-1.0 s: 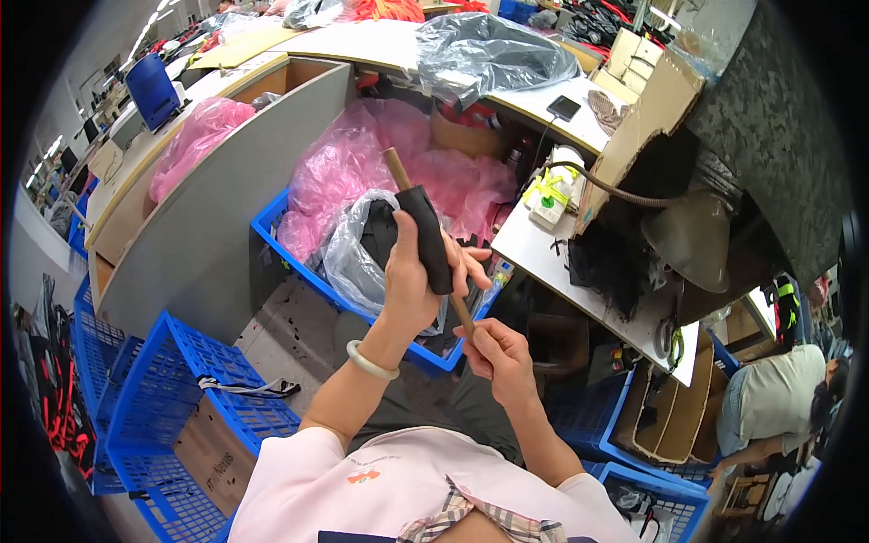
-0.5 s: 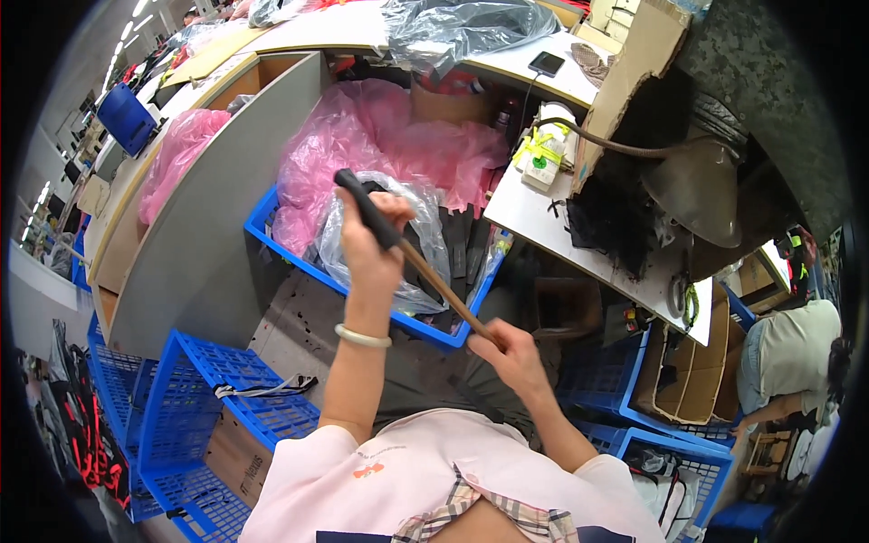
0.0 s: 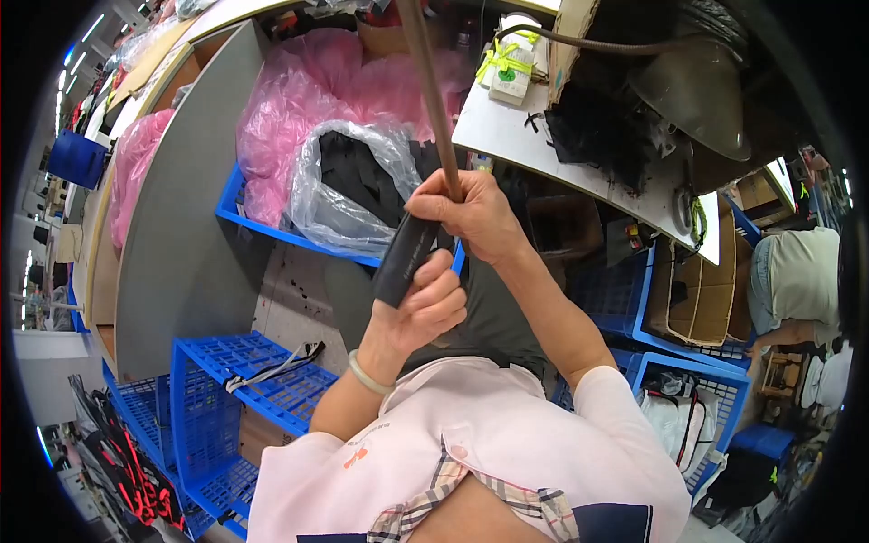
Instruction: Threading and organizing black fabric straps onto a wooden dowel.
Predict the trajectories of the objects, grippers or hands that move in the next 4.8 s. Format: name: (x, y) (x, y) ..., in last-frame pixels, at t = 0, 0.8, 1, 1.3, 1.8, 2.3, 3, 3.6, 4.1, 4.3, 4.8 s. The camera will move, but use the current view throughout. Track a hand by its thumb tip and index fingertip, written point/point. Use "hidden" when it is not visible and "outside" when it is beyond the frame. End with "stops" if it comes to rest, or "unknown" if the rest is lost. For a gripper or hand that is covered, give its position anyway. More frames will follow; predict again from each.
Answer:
wooden dowel: (429, 88) (349, 208) (365, 165) (341, 175) (319, 119) (326, 194) (321, 142) (349, 65) (447, 82) (478, 90) (465, 91)
black fabric sleeve: (405, 258) (403, 301) (371, 295) (351, 273) (305, 189) (325, 156) (357, 180) (357, 159) (390, 147) (354, 141) (382, 170)
black fabric strap: hidden hidden hidden hidden (352, 191) (404, 228) (448, 252) (407, 259) (465, 207) (436, 161) (435, 212)
left hand: (407, 236)/(418, 281) (419, 290)/(445, 301) (373, 272)/(393, 270) (349, 255)/(362, 252) (318, 175)/(322, 180) (368, 143)/(378, 161) (391, 161)/(395, 174) (380, 134)/(386, 152) (426, 131)/(420, 146) (404, 121)/(404, 138) (415, 150)/(417, 163)
right hand: (419, 210)/(416, 205) (395, 260)/(393, 260) (383, 210)/(383, 210) (364, 208)/(374, 203) (332, 180)/(339, 166) (395, 175)/(412, 161) (425, 204)/(437, 190) (420, 179)/(432, 173) (462, 181)/(464, 174) (475, 202)/(475, 191) (438, 190)/(440, 179)

